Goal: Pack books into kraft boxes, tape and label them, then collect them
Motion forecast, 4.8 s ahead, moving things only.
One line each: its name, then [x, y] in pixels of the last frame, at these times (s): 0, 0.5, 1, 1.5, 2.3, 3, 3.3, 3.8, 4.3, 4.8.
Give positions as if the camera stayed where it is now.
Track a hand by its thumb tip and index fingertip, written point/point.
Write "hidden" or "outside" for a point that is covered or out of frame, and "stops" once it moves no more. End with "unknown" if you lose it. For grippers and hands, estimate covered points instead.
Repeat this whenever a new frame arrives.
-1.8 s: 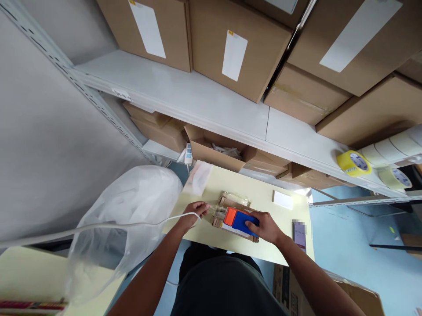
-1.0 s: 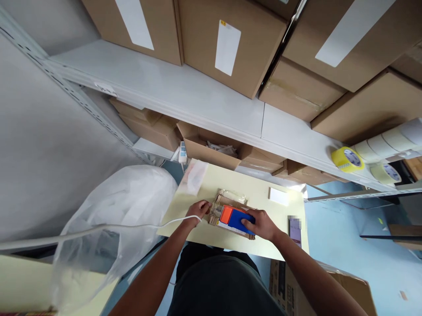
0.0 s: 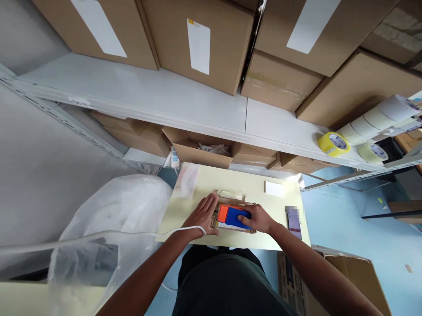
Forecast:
blue and orange tape dispenser: [233, 217] [239, 216] [246, 219] [257, 215] [268, 218] [274, 216] [275, 217] [275, 217] [279, 220] [284, 221]
small kraft box with white label: [231, 213] [235, 212] [237, 212] [239, 212] [244, 210] [243, 209] [241, 211] stops
left hand: [219, 232]/[217, 197] [219, 227]/[224, 197] [220, 225]/[224, 198] [219, 228]/[224, 198] [236, 227]/[241, 199] [245, 234]/[252, 202] [252, 230]/[256, 202] [250, 230]/[259, 204] [245, 229]/[255, 207] [243, 230]/[256, 207]
right hand: [240, 217]/[242, 218] [242, 214]/[243, 215] [246, 219]/[247, 216] [259, 215]/[260, 214] [268, 220]/[269, 216] [275, 217]/[275, 215] [276, 218]/[276, 216] [276, 218]/[275, 216] [279, 221]/[279, 219] [286, 222]/[287, 221]

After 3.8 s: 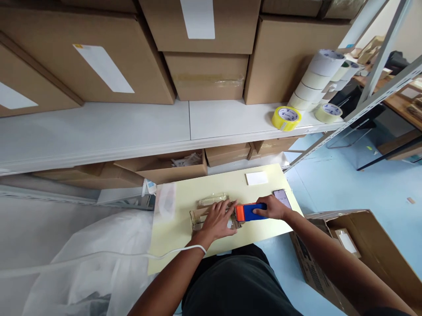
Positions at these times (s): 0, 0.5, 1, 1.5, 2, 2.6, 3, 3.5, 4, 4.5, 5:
blue and orange tape dispenser: [251, 212] [255, 213] [262, 211] [256, 212] [255, 212] [248, 210] [252, 212] [256, 202] stops
left hand: [236, 231]/[237, 202] [231, 232]/[236, 205] [230, 233]/[237, 206] [237, 233]/[244, 211] [239, 230]/[241, 211] [238, 229]/[239, 212] [238, 229]/[239, 214] [238, 230]/[238, 214] [239, 230]/[242, 215] [198, 225]/[187, 212] [199, 237]/[195, 230]
right hand: [254, 211]/[256, 209] [257, 213]/[259, 210] [265, 211]/[268, 209] [258, 212]/[261, 210] [258, 211]/[262, 211] [250, 209]/[255, 204] [253, 212]/[259, 209] [259, 206]/[262, 206] [255, 214]/[254, 206] [236, 220]/[234, 214] [238, 235]/[231, 224]

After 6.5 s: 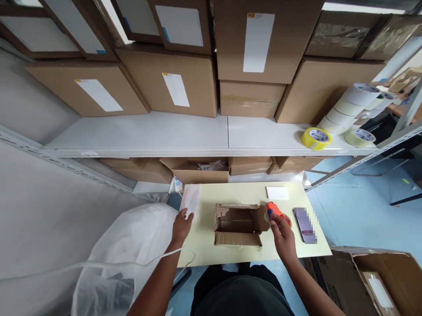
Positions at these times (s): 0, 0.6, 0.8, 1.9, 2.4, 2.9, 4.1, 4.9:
pink book in translucent wrap: [191, 200] [192, 200] [194, 200] [222, 212] [240, 220] [237, 222] hidden hidden
left hand: [192, 213]/[189, 210] [192, 206]/[182, 204] [194, 207]/[188, 204] unknown
right hand: [271, 221]/[269, 217] [256, 233]/[255, 231] [266, 229]/[265, 227] [262, 228]/[258, 219] [263, 224]/[263, 210] [263, 227]/[256, 219] [256, 215]/[252, 209] [275, 220]/[274, 212]

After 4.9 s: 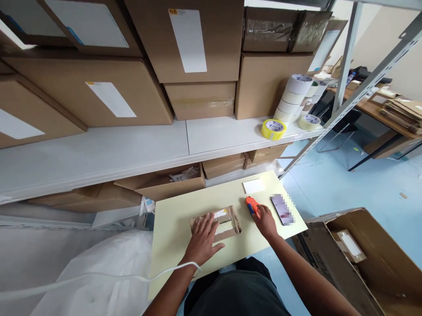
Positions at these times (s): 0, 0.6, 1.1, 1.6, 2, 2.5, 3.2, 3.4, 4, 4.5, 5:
blue and orange tape dispenser: [254, 208] [250, 205] [228, 222] [224, 226] [220, 231] [213, 229] [213, 229] [212, 229] [215, 228] [226, 222] [242, 217]
left hand: [220, 239]/[219, 223] [225, 238]/[223, 223] [202, 232]/[207, 223] [201, 227]/[209, 227] [176, 240]/[182, 242] [181, 236]/[185, 239] [193, 242]/[187, 225] [206, 245]/[187, 229] [213, 245]/[202, 217] [213, 245]/[203, 217] [219, 243]/[210, 214]
right hand: [254, 215]/[252, 207] [257, 213]/[256, 213] [237, 218]/[240, 221] [232, 222]/[234, 224] [228, 225]/[231, 225] [219, 224]/[224, 223] [217, 224]/[224, 223] [216, 224]/[223, 222] [216, 224]/[224, 220] [229, 220]/[234, 216] [243, 215]/[249, 213]

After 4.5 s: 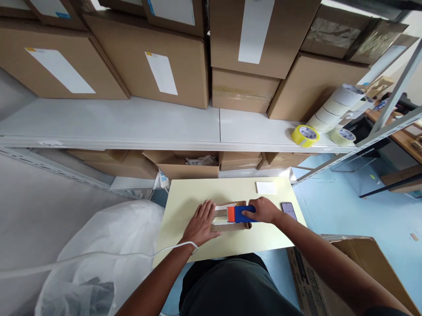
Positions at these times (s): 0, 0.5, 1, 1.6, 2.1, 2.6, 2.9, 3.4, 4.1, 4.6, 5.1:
blue and orange tape dispenser: [241, 214] [256, 213] [258, 212] [258, 212] [263, 211] [270, 212] [270, 212] [272, 215] [264, 216] [261, 211] [264, 212]
left hand: [221, 233]/[216, 204] [227, 232]/[224, 203] [241, 229]/[239, 203] [241, 230]/[241, 204] [239, 230]/[241, 205] [240, 230]/[244, 206] [253, 229]/[253, 210] [251, 229]/[248, 214] [250, 226]/[248, 216] [249, 226]/[248, 217] [253, 230]/[251, 222]
right hand: [244, 212]/[248, 210] [257, 212]/[262, 211] [261, 212]/[264, 211] [261, 210]/[263, 210] [268, 209]/[271, 210] [272, 209]/[276, 209] [273, 210]/[275, 210] [274, 213]/[277, 213] [264, 216]/[269, 214] [260, 212]/[265, 212] [264, 221]/[262, 214]

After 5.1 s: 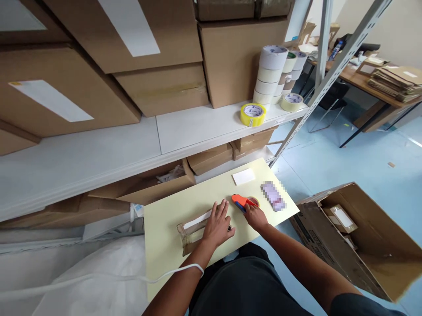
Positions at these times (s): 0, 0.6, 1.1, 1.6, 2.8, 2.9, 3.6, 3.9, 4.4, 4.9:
blue and orange tape dispenser: [245, 204] [244, 206] [244, 206] [244, 204] [243, 213] [244, 212] [237, 212] [233, 214] [230, 222] [234, 242]
small kraft box with white label: [203, 231] [201, 230] [203, 228] [202, 227] [195, 234] [195, 237] [194, 230] stops
left hand: [234, 228]/[232, 220] [187, 235]/[172, 226] [183, 234]/[183, 231] [198, 231]/[186, 215] [193, 234]/[190, 210] [189, 229]/[189, 211] [180, 222]/[183, 221] [178, 229]/[182, 230] [213, 216]/[216, 214] [217, 227]/[217, 232]
right hand: [247, 213]/[244, 206] [220, 236]/[219, 215] [225, 225]/[225, 210] [247, 213]/[242, 205] [249, 225]/[247, 217] [250, 224]/[249, 217] [243, 224]/[243, 221] [239, 226]/[241, 224] [238, 235]/[236, 229] [243, 257]/[241, 252]

